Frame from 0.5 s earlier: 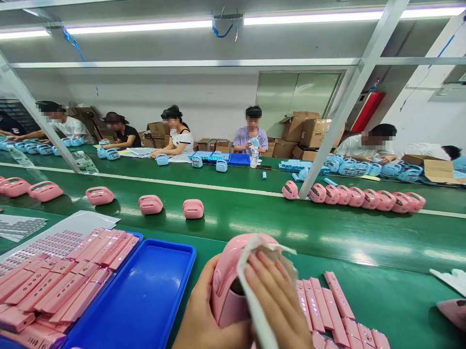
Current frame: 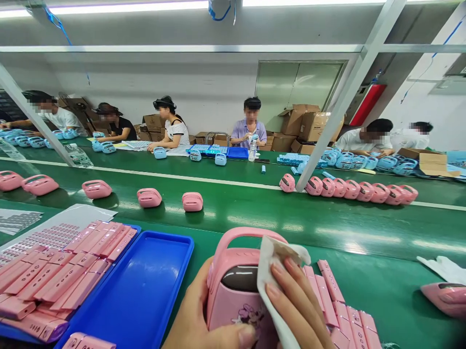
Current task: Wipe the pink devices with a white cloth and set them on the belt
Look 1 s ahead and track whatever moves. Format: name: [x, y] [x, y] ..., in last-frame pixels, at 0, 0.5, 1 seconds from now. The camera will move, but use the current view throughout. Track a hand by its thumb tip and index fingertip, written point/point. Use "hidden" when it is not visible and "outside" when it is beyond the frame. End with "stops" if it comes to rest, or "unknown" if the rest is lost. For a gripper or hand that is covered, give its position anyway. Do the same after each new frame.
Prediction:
white cloth: [275, 281] [275, 283] [295, 287]
pink speaker with handle: [244, 296] [243, 287] [246, 278]
left hand: [259, 326]/[250, 262] [274, 325]/[243, 255] [268, 317]/[233, 248]
right hand: [280, 338]/[267, 289] [280, 334]/[258, 307] [269, 317]/[281, 263]

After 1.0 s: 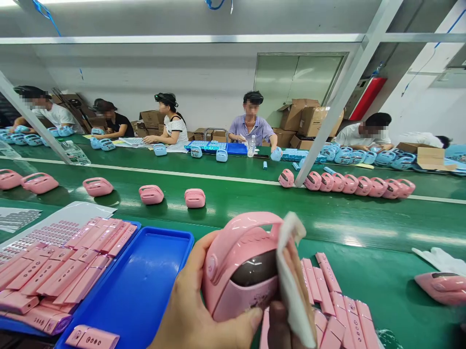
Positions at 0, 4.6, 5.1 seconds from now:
white cloth: [293, 276] hidden [288, 211]
pink speaker with handle: [244, 269] [248, 205] [248, 205]
pink speaker with handle: [194, 198] [211, 199] [221, 206]
left hand: [265, 306]/[232, 241] [207, 201]/[209, 199] [218, 203]/[213, 195]

